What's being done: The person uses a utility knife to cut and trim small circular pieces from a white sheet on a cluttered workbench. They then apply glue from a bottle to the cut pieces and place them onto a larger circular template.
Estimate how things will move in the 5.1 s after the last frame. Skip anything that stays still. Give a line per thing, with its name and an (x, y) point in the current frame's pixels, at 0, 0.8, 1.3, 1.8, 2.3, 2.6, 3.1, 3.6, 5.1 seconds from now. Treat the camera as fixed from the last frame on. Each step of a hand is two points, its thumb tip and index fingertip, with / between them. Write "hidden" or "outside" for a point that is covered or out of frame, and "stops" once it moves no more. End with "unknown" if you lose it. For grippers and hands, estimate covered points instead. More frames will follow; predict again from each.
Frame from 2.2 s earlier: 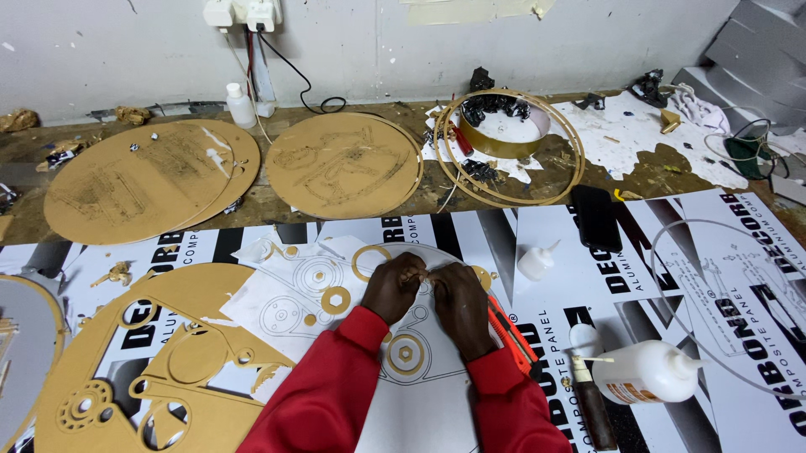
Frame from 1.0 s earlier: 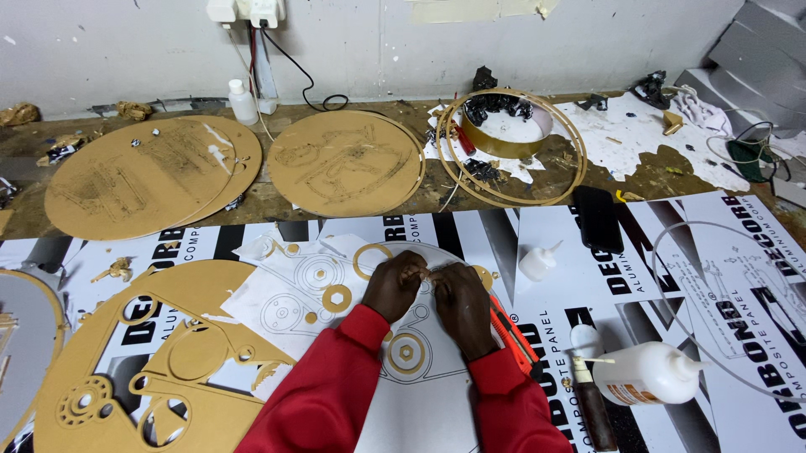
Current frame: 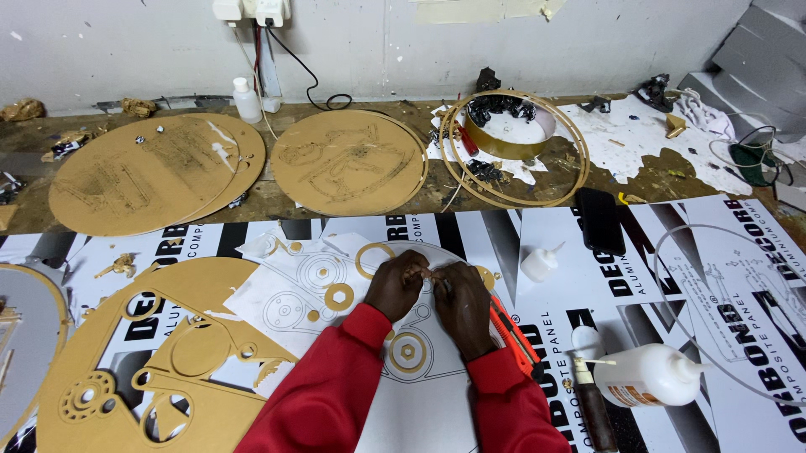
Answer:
white paper sheet with gear drawings: (304, 289) (304, 289) (304, 289) (304, 289) (317, 290) (343, 319) (322, 308) stops
tiny round cut piece: (429, 276) (432, 276) (414, 288) (415, 290) (419, 292) (419, 293) (413, 310) (411, 333) (435, 320)
left hand: (422, 272)/(426, 268) (419, 268)/(424, 259) (413, 271)/(421, 252) (399, 244)/(398, 231) (369, 224)/(370, 210) (299, 293)/(300, 280) (304, 390)/(304, 381) (305, 394)/(309, 381) (374, 304)/(377, 298)
right hand: (433, 278)/(439, 273) (434, 285)/(433, 275) (415, 291)/(414, 287) (415, 291)/(412, 286) (422, 294)/(419, 288) (421, 295)/(418, 290) (418, 312)/(414, 307) (415, 338)/(414, 336) (438, 320)/(439, 320)

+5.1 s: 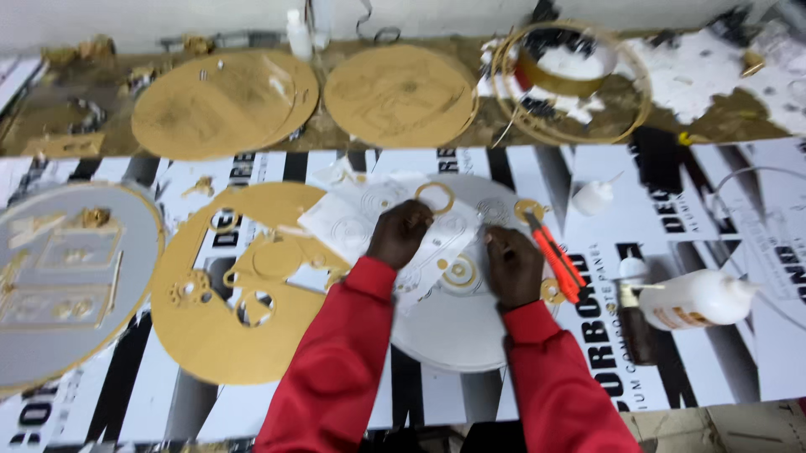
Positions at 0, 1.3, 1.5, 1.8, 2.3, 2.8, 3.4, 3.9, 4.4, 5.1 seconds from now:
tiny round cut piece: (486, 234) (491, 207) stops
right hand: (489, 234)/(489, 234) (496, 209)/(490, 206) (492, 208)/(488, 205) (492, 210)/(486, 208) (491, 207)/(487, 206) (491, 208)/(488, 207) (489, 205)/(486, 204) (489, 208)/(487, 207) (497, 204)/(489, 191) (486, 207)/(487, 207)

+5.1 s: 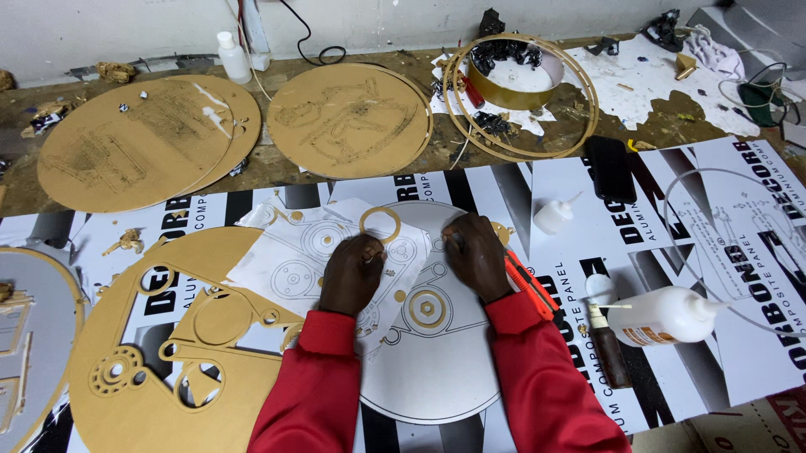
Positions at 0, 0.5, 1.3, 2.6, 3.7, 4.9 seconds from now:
left hand: (382, 253)/(381, 252) (381, 254)/(379, 253) (381, 254)/(380, 252) (382, 255)/(380, 252) (381, 254)/(379, 251) (368, 236)/(367, 232)
right hand: (443, 238)/(445, 237) (449, 239)/(447, 236) (447, 239)/(445, 236) (466, 228)/(459, 223) (445, 238)/(444, 237) (363, 305)/(356, 300)

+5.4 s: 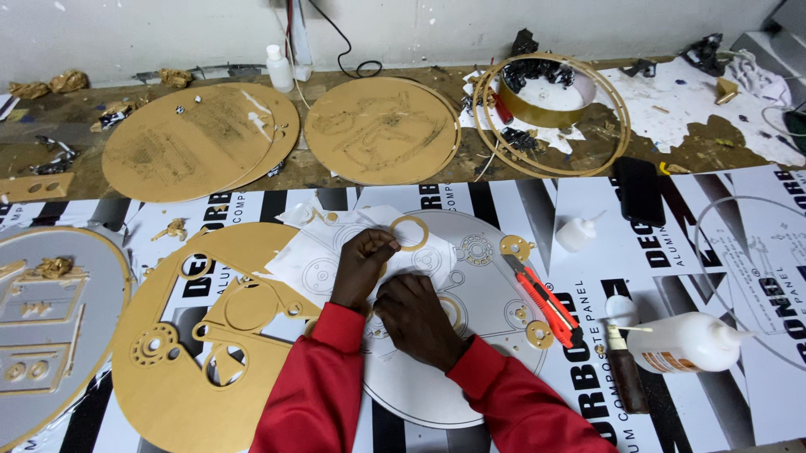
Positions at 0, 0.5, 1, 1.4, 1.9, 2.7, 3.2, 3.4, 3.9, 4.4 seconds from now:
orange utility knife: (542, 301) (542, 301) (542, 301) (542, 301) (526, 289) (479, 308) (472, 309) (473, 309) (473, 336) (474, 337)
tiny paper-backed cut piece: (395, 247) (398, 245) (420, 269) (417, 271) (412, 265) (419, 274) (433, 281) stops
left hand: (397, 241)/(396, 237) (400, 245)/(399, 240) (425, 269)/(421, 264) (423, 269)/(418, 264) (417, 267)/(413, 256) (421, 271)/(422, 262) (434, 284)/(429, 274) (436, 287)/(431, 277) (429, 280)/(421, 271) (429, 281)/(421, 272)
right hand: (377, 312)/(378, 311) (409, 281)/(406, 280) (423, 271)/(422, 272) (439, 265)/(437, 267) (513, 264)/(523, 258) (447, 283)/(440, 277) (442, 283)/(437, 279) (439, 284)/(435, 280) (443, 280)/(430, 291) (442, 281)/(430, 291)

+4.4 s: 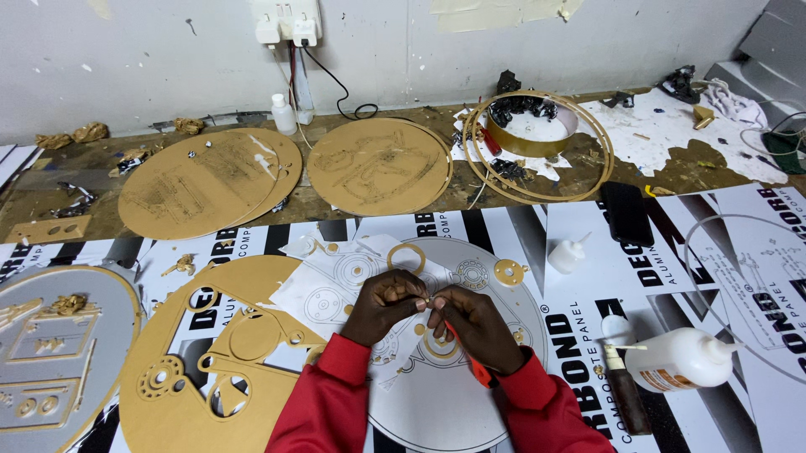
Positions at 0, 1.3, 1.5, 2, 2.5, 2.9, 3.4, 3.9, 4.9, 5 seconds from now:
orange utility knife: (469, 354) (482, 365) (471, 354) stops

